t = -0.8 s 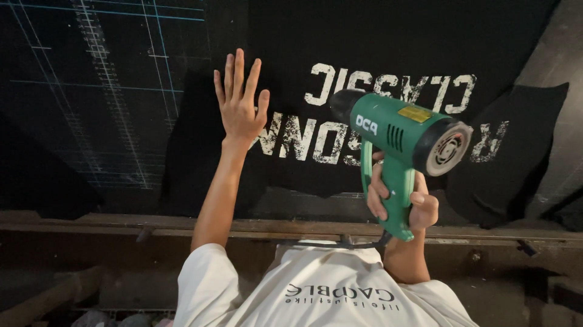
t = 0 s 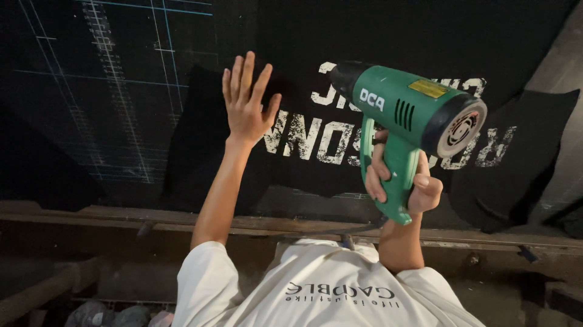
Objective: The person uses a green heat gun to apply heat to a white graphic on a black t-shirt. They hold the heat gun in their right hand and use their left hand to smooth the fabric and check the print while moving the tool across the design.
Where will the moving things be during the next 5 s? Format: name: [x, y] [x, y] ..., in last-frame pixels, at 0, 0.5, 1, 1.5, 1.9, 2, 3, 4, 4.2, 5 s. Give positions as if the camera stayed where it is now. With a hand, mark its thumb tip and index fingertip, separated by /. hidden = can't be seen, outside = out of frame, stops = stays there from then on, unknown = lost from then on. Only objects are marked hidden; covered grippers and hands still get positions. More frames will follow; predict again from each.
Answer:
green heat gun: [406, 121] [416, 127] [397, 153] [407, 123] [434, 130] [429, 140] [460, 148] [473, 164] [465, 171] [517, 152]
left hand: [280, 93]/[270, 66] [292, 100]/[289, 73] [281, 105]/[277, 76] [289, 107]/[286, 78] [294, 102]/[290, 69] [294, 102]/[288, 68] [330, 138]/[340, 111] [332, 79]/[330, 44] [340, 80]/[332, 38] [340, 88]/[336, 45]
right hand: [414, 178]/[375, 139] [421, 182]/[385, 143] [414, 203]/[373, 168] [415, 182]/[374, 136] [435, 185]/[400, 143] [436, 196]/[398, 154] [461, 211]/[422, 155] [476, 218]/[437, 172] [472, 223]/[433, 179] [508, 205]/[474, 159]

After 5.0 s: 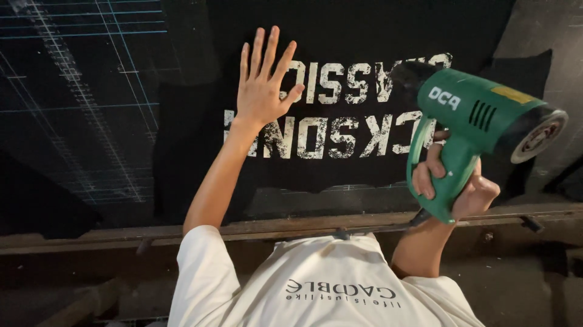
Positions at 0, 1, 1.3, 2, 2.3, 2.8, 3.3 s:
green heat gun: [476, 123] [493, 151] [514, 128] [517, 137] [532, 140] [549, 113] [543, 121]
left hand: [306, 83]/[293, 42] [344, 119]/[349, 90] [345, 120]/[349, 91] [347, 125]/[345, 93] stops
right hand: [474, 177]/[437, 136] [495, 202]/[457, 161] [512, 185]/[473, 141] [521, 188]/[479, 151] [531, 192]/[490, 151] [549, 165]/[508, 127] [540, 175]/[502, 137]

